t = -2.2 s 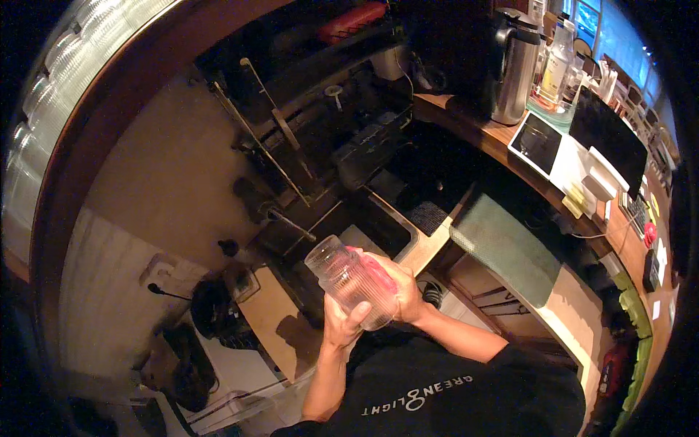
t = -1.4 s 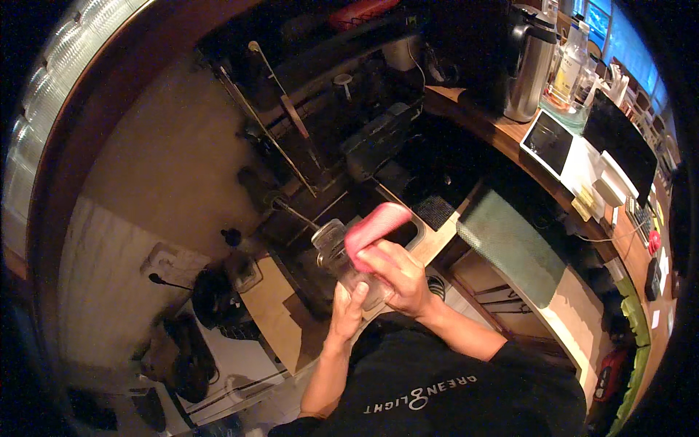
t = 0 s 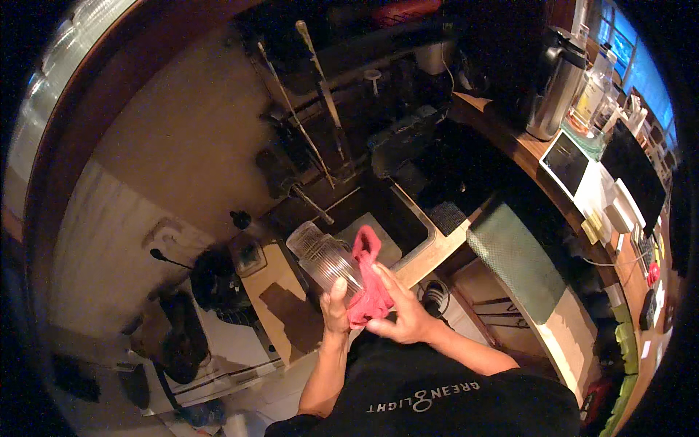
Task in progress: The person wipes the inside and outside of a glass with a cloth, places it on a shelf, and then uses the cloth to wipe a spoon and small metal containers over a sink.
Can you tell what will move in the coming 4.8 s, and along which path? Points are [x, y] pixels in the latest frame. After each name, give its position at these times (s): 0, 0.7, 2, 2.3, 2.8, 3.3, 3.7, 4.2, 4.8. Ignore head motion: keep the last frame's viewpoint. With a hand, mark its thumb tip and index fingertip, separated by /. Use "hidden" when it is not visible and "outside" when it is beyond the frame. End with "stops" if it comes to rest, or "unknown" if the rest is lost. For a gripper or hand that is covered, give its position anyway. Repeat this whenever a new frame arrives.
pink cloth: [370, 286] [389, 290] [421, 270] [432, 251] [446, 223] [480, 235] [480, 217] [428, 164] [384, 230]
ribbed drinking glass: [325, 260] [354, 280] [38, 106] [45, 93] hidden hidden hidden hidden hidden
ribbed drinking glass: hidden hidden hidden hidden hidden hidden [363, 106] [401, 199] [327, 232]
left hand: [339, 280]/[345, 258] [373, 306]/[343, 261] unknown
right hand: [370, 317]/[374, 267] [373, 296]/[374, 269] [408, 263]/[397, 259] [426, 240]/[415, 227] [459, 211]/[436, 209] [491, 227]/[474, 217] [493, 217]/[472, 201] [433, 165]/[415, 140] [394, 247]/[391, 221]

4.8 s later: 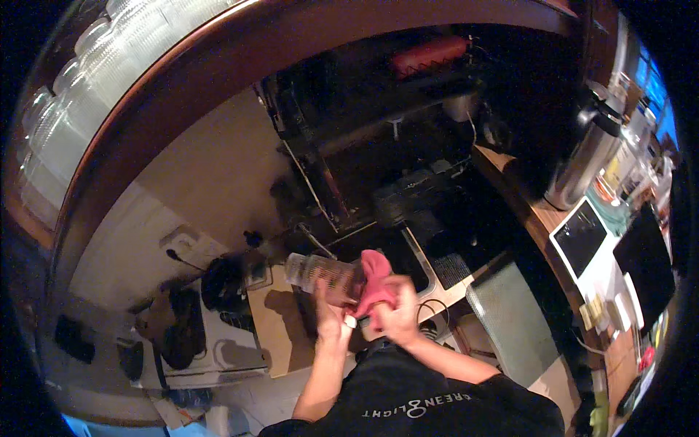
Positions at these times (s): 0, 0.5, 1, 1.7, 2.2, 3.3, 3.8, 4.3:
pink cloth: [376, 284] [373, 292] [355, 291] [363, 303] [364, 305] [377, 288] [394, 263] [397, 266]
ribbed drinking glass: [322, 275] [336, 279] [343, 285] [358, 299] [351, 294] [356, 314] [371, 288] [383, 304]
left hand: [310, 279]/[323, 265] [335, 284]/[329, 270] [356, 303]/[355, 266] [366, 312]/[360, 266] [341, 288]/[335, 265] [306, 296]/[346, 274] [370, 288]/[366, 272] [401, 314]/[392, 287]
right hand: [382, 302]/[385, 276] [374, 329]/[368, 304] [365, 325]/[351, 287] [385, 334]/[362, 307] [372, 334]/[358, 304] [385, 332]/[379, 307] [393, 300]/[398, 272] [402, 327]/[390, 297]

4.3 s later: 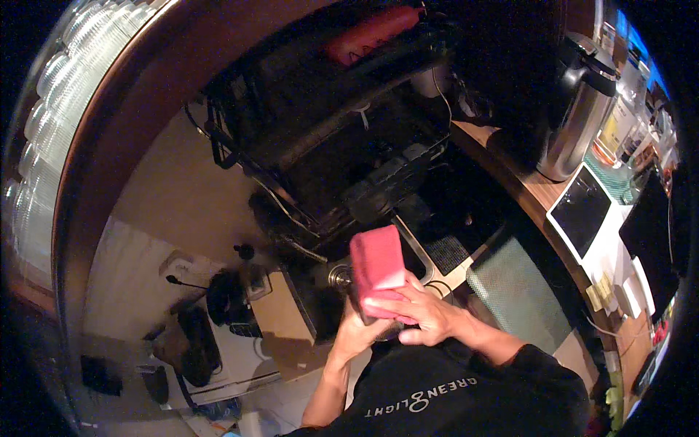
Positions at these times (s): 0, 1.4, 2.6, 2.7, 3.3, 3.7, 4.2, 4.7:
pink cloth: [378, 269] [373, 317] [312, 383] [314, 381] [381, 328] [441, 288] [472, 289] [490, 289]
ribbed drinking glass: [369, 308] [348, 333] hidden hidden [43, 177] [29, 164] [29, 164] hidden
left hand: [392, 314]/[380, 286] [376, 355]/[370, 310] unknown
right hand: [391, 331]/[374, 302] [382, 341]/[376, 318] [320, 383]/[310, 365] [321, 382]/[311, 363] [393, 327]/[382, 306] [473, 264]/[446, 264] [502, 273]/[478, 271] [521, 276]/[499, 264]

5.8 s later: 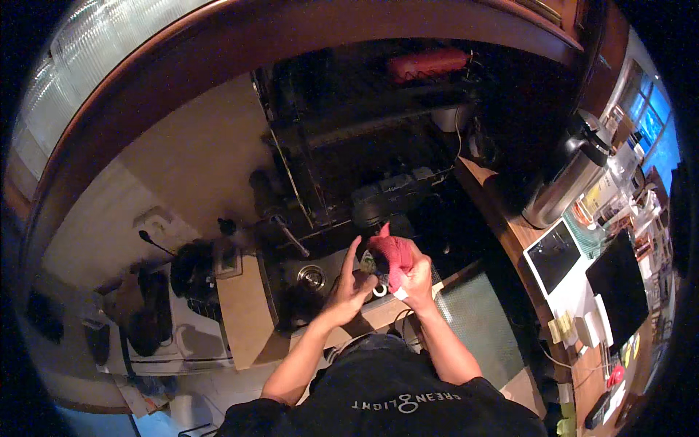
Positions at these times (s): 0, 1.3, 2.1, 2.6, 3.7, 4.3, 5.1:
pink cloth: [393, 257] [407, 275] [453, 326] [440, 352] [451, 337] [457, 336] [465, 338]
small green patterned cup: [375, 269] [405, 261] [453, 284] [474, 301] [468, 282] stops
left hand: [379, 278]/[355, 236] [393, 290]/[391, 286] [426, 303]/[421, 300] [451, 310]/[453, 306] [452, 286]/[443, 286] [429, 254]/[432, 235] [384, 117]/[375, 114]
right hand: [379, 265]/[386, 243] [407, 297]/[417, 266] [447, 333]/[436, 324] [454, 360]/[437, 341] [472, 347]/[443, 329] [469, 348]/[450, 334] [467, 346]/[455, 334]

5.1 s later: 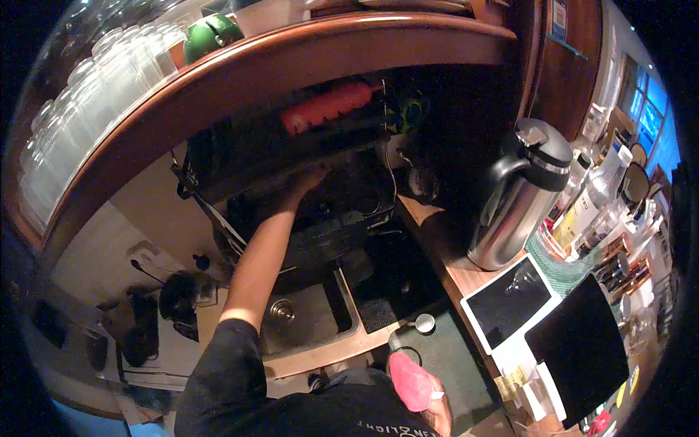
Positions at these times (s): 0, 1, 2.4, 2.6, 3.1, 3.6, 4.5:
pink cloth: [413, 381] [343, 285] [369, 305] [336, 289] [370, 327] [381, 369] [396, 366]
small glass cup with wooden handle: hidden [313, 293] [329, 288] [334, 308] [360, 320] hidden hidden
left hand: [330, 161]/[324, 158] [323, 302]/[313, 276] [323, 319]/[320, 317] [331, 336]/[332, 331] [337, 334]/[339, 330] [299, 201]/[293, 198] [351, 164]/[354, 147]
right hand: [413, 390]/[404, 377] [349, 326]/[340, 299] [349, 324]/[356, 323] [336, 309]/[343, 291] [378, 308]/[366, 306] [388, 347]/[375, 351] [414, 355]/[407, 344]

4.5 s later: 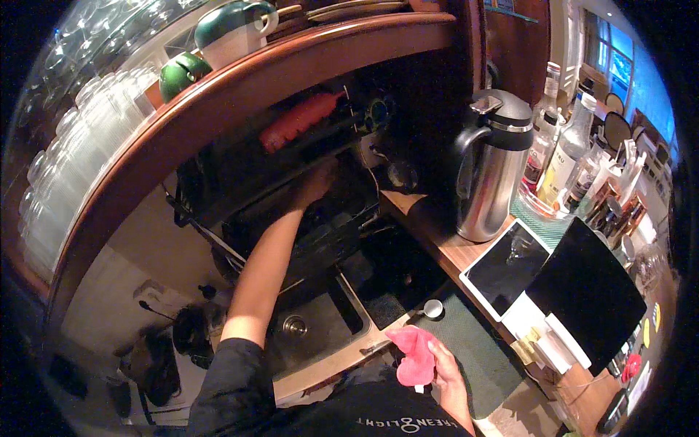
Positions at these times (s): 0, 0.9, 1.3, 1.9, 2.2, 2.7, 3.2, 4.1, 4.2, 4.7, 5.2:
pink cloth: [414, 355] [336, 359] [331, 319] [361, 316] [370, 354] [368, 318] [394, 313] [392, 411] [410, 410] [462, 406] [467, 405]
clear hourglass-shaped jigger: hidden [298, 311] [303, 295] [314, 321] [329, 335] [340, 320] [314, 301] [377, 367] [453, 338] [642, 277] [638, 264]
left hand: [336, 170]/[336, 154] [296, 311]/[298, 283] [310, 304]/[327, 297] [320, 330]/[319, 315] [317, 334]/[321, 323] [331, 331]/[327, 320] [315, 320]/[310, 309] [342, 348]/[343, 319] [418, 330]/[411, 264] [641, 268]/[649, 263] [635, 285]/[643, 266]
right hand: [429, 341]/[420, 332] [332, 354]/[320, 335] [326, 339]/[325, 324] [367, 344]/[349, 308] [370, 357]/[345, 335] [367, 341]/[364, 316] [391, 325]/[375, 303] [395, 404]/[391, 403] [409, 407]/[408, 400] [466, 403]/[458, 396] [469, 405]/[461, 395]

